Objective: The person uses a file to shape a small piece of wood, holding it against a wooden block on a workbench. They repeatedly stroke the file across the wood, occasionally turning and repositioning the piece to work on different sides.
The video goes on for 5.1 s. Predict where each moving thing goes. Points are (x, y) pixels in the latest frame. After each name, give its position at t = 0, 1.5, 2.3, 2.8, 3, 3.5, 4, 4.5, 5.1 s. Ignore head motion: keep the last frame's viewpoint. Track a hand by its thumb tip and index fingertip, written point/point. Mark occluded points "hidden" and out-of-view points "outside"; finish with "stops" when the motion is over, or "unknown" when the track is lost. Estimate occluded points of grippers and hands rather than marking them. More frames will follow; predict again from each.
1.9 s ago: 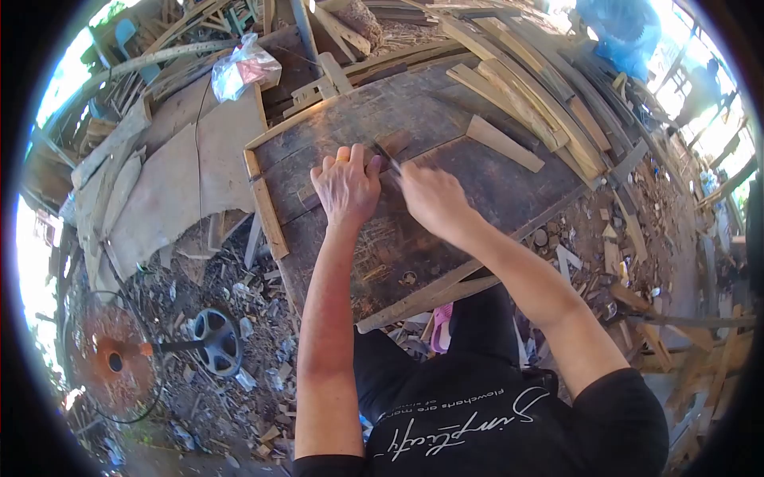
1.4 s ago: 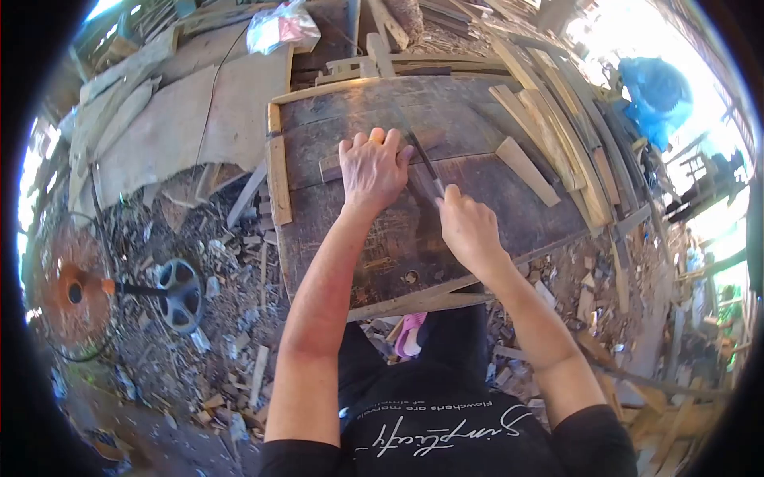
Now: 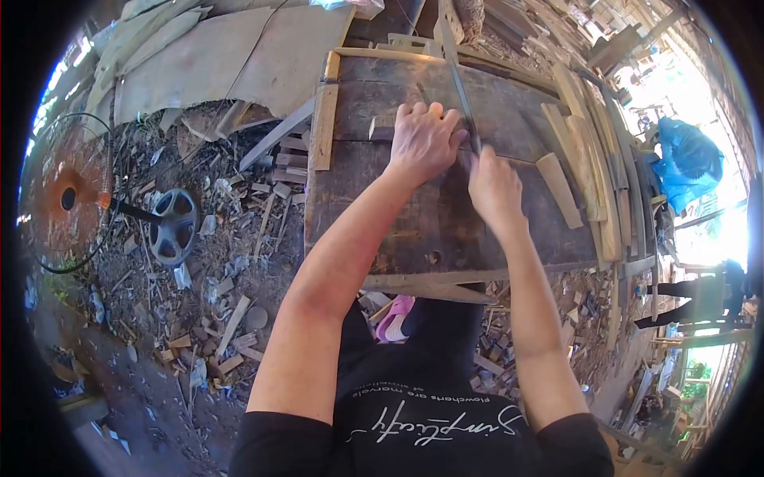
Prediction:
metal file with dark handle: (467, 117) (528, 155) (551, 160) (489, 133) (483, 134) (473, 111) (469, 118) (523, 158) (529, 162)
small dark brown wood piece: (427, 131) (433, 111) (454, 113) (448, 116) (441, 117) (440, 113) (437, 112) (458, 127) (442, 100)
left hand: (461, 133)/(447, 126) (454, 101)/(448, 94) (462, 104)/(450, 100) (464, 108)/(446, 107) (463, 107)/(444, 106) (462, 105)/(442, 104) (454, 105)/(436, 105) (470, 123)/(453, 117) (447, 114)/(440, 87)
right hand: (473, 163)/(483, 168) (524, 184)/(524, 199) (540, 190)/(536, 205) (488, 165)/(488, 173) (482, 165)/(483, 174) (471, 147)/(474, 146) (465, 141)/(467, 142) (519, 189)/(520, 199) (525, 190)/(525, 203)

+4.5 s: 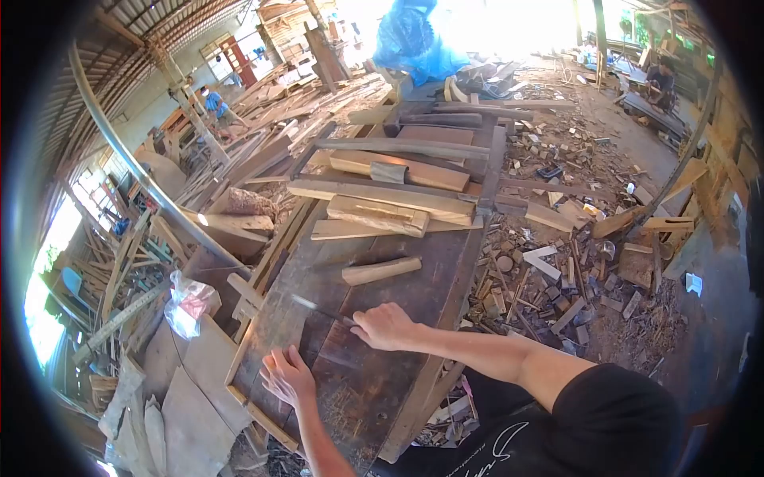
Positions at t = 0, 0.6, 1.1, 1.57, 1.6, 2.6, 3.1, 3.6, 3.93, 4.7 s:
metal file with dark handle: (331, 315) (332, 316) (326, 318) (329, 320) (330, 320) (330, 291) (331, 294) (329, 294) (330, 293) (304, 340)
small dark brown wood piece: (294, 358) (278, 346) (262, 349) (255, 337) (255, 337) (258, 338) (262, 334) (292, 350) (284, 345) (285, 363)
left hand: (293, 348)/(286, 357) (289, 347)/(268, 343) (270, 335)/(255, 338) (266, 327)/(243, 326) (266, 326)/(244, 325) (263, 325)/(248, 327) (271, 337)/(250, 329) (284, 339)/(282, 354) (274, 337)/(275, 351) (274, 345)/(277, 351)
right hand: (355, 330)/(367, 325) (352, 331)/(369, 327) (350, 331)/(370, 326) (350, 333)/(370, 327) (350, 333)/(370, 328) (353, 315)/(370, 314) (352, 317)/(370, 318) (353, 317)/(372, 317) (353, 317)/(372, 316) (327, 352)/(336, 346)

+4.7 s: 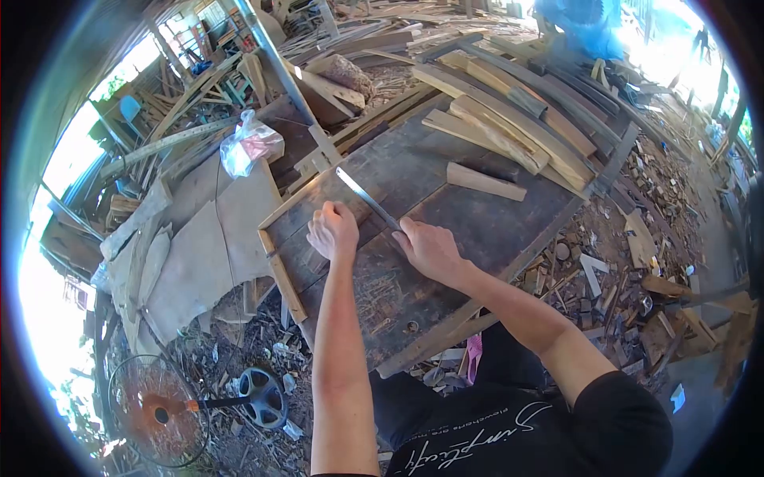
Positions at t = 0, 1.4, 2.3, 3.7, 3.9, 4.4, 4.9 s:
metal file with dark handle: (381, 211) (370, 222) (374, 225) (378, 233) (370, 229) (371, 225) (365, 218)
right hand: (398, 234)/(409, 233) (393, 240)/(394, 239) (392, 242)/(393, 241) (382, 243)/(386, 231) (380, 240)/(383, 230) (387, 238)/(392, 235) (380, 230)/(382, 230)

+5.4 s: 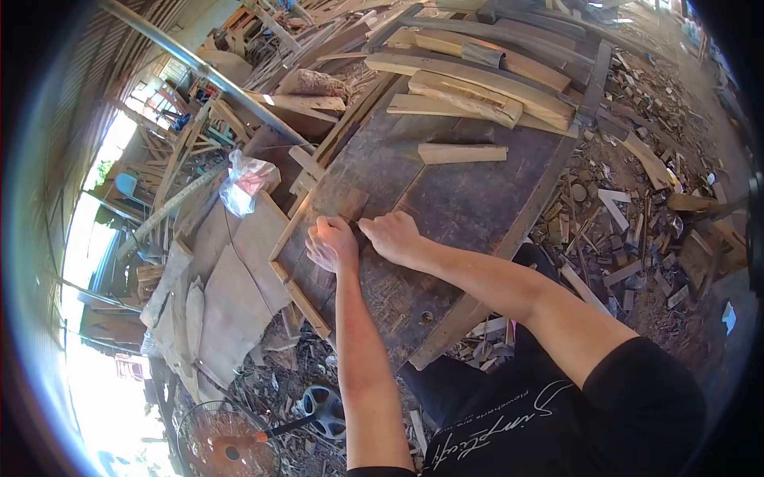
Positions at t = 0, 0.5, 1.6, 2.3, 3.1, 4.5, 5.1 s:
metal file with dark handle: (355, 223) (355, 224) (372, 233) (348, 221) (356, 223) (382, 242) (378, 257)
small dark brown wood piece: (338, 227) (337, 228) (339, 228) (336, 228) (335, 232) (335, 241) (338, 250)
right hand: (373, 233)/(374, 233) (373, 234)/(374, 233) (393, 244)/(395, 243) (369, 230)/(371, 229) (380, 236)/(381, 234) (405, 256)/(409, 248) (402, 268)/(416, 262)

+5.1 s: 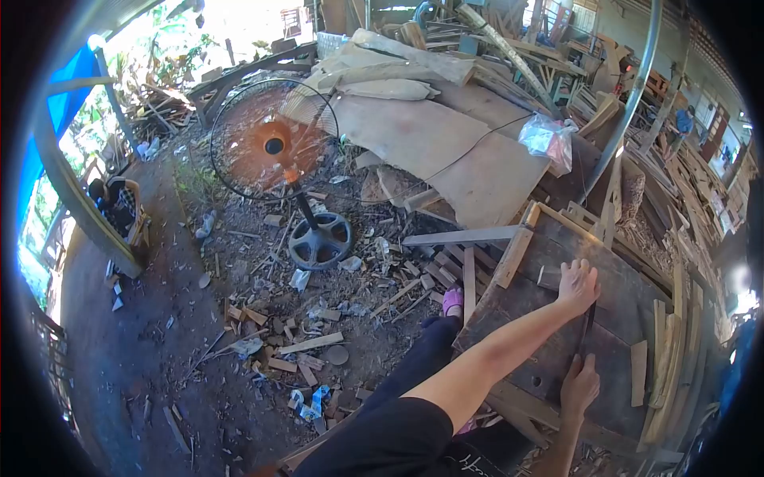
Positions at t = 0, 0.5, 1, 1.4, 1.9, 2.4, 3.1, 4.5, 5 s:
metal file with dark handle: (586, 333) (587, 333) (589, 337) (592, 335) (594, 333) (636, 350) (641, 350) (637, 343) (637, 342)
small dark brown wood piece: (574, 286) (572, 288) (572, 292) (577, 293) (572, 287) (573, 298) (586, 325) (591, 307) (594, 262)
left hand: (597, 284)/(590, 277) (592, 281)/(586, 279) (594, 292)/(590, 287) (594, 279)/(588, 281) (591, 275)/(582, 273) (592, 280)/(578, 283) (599, 326)/(595, 316) (579, 316)/(583, 288) (593, 281)/(605, 257)
right hand: (580, 356)/(583, 365) (582, 356)/(584, 366) (583, 363)/(586, 372) (584, 363)/(588, 369) (583, 360)/(584, 367) (620, 371)/(614, 382) stops

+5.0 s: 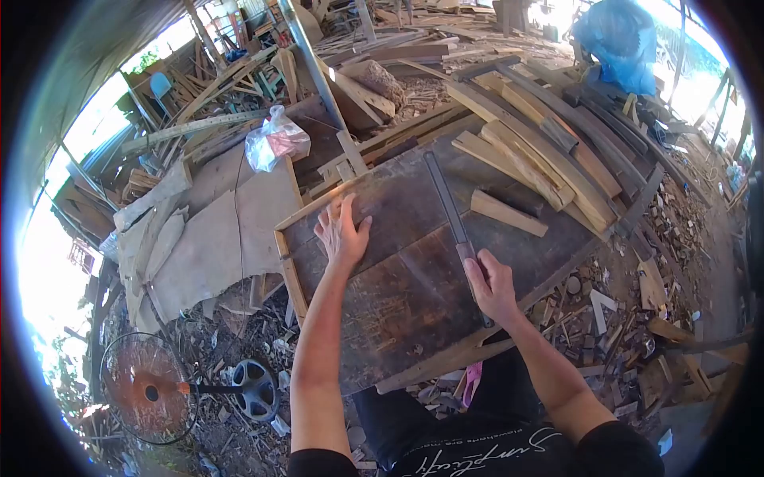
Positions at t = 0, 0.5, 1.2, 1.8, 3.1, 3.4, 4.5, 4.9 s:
metal file with dark handle: (454, 218) (407, 202) (363, 168) (364, 168) (372, 180) (380, 194) (374, 186) (384, 196)
small dark brown wood piece: (347, 212) (337, 198) stops
left hand: (368, 223)/(350, 196) (342, 172)/(341, 180) (353, 170)/(348, 184) (352, 169)/(346, 185) (350, 172)/(346, 188) stops
right hand: (468, 261)/(480, 274) (424, 230)/(437, 237) (382, 193)/(390, 195) (373, 184)/(382, 185) (385, 198)/(395, 199) (391, 211)/(403, 212) (386, 203)/(397, 202) (394, 212)/(406, 212)

